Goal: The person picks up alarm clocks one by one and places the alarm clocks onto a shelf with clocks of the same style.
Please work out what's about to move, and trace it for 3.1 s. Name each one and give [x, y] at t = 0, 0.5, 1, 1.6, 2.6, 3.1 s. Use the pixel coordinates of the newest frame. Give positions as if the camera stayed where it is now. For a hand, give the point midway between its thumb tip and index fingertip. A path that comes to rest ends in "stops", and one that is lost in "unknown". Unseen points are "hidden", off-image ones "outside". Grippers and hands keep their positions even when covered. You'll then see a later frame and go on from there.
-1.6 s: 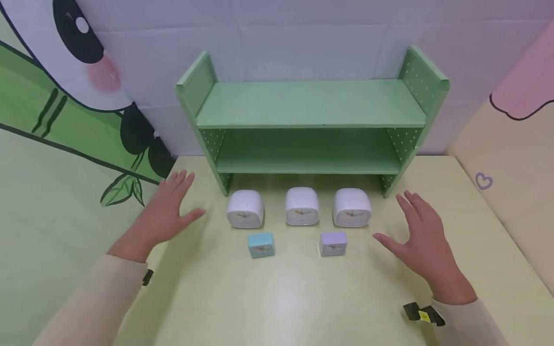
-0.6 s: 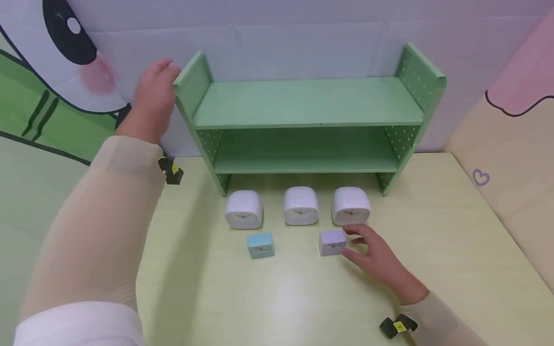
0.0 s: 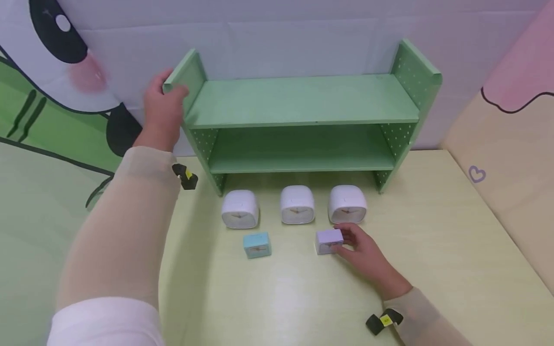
small purple square alarm clock: [329, 241] [329, 241] [329, 242] [328, 242] [321, 223] [313, 189]
left hand: [174, 77] [172, 91] stops
right hand: [326, 237] [325, 238] [325, 238] [326, 240] [320, 221] [312, 187]

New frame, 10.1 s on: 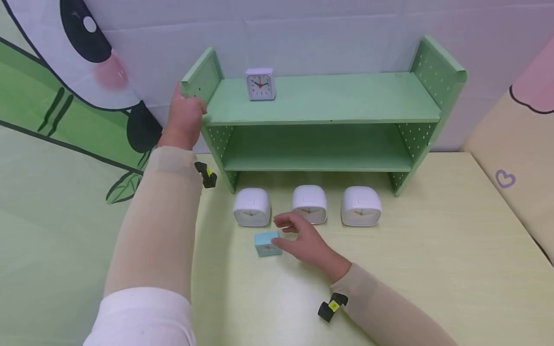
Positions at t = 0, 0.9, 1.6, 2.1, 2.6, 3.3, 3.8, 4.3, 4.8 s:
small blue square alarm clock: [267, 244] [267, 244] [268, 243] [269, 240] [274, 236] [314, 197] [342, 167] [359, 148] [366, 122]
right hand: [267, 229] [264, 241] [264, 239] [266, 235] [271, 232] [312, 193] [340, 164] [356, 143] [363, 117]

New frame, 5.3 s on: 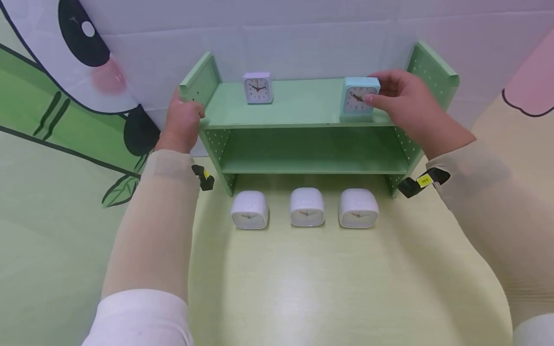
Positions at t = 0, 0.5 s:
small blue square alarm clock: [360, 96] [357, 81]
right hand: [355, 89] [354, 74]

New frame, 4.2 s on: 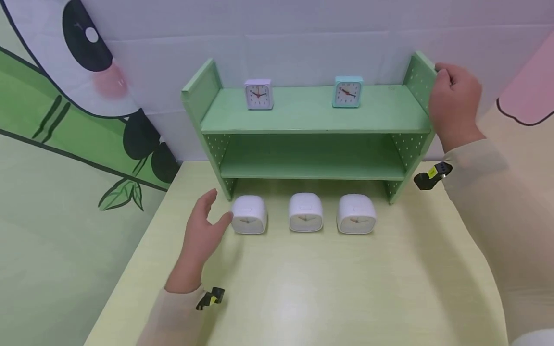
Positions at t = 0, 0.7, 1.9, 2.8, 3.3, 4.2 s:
white rounded alarm clock: [248, 214] [248, 214] [248, 211] [248, 210] [243, 203] [238, 179]
left hand: [215, 200] [228, 213] [241, 211] [241, 210] [237, 203] [232, 179]

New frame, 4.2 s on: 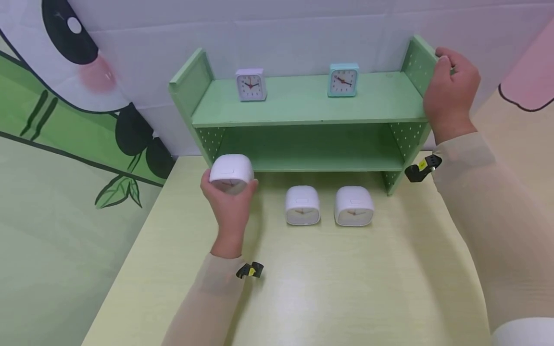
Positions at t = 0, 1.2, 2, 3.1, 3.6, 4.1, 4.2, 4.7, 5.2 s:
white rounded alarm clock: [231, 174] [233, 143] [240, 141] stops
left hand: [225, 174] [227, 140] [232, 140] [235, 134] [232, 136] [233, 141] [235, 142] [244, 164] [264, 186]

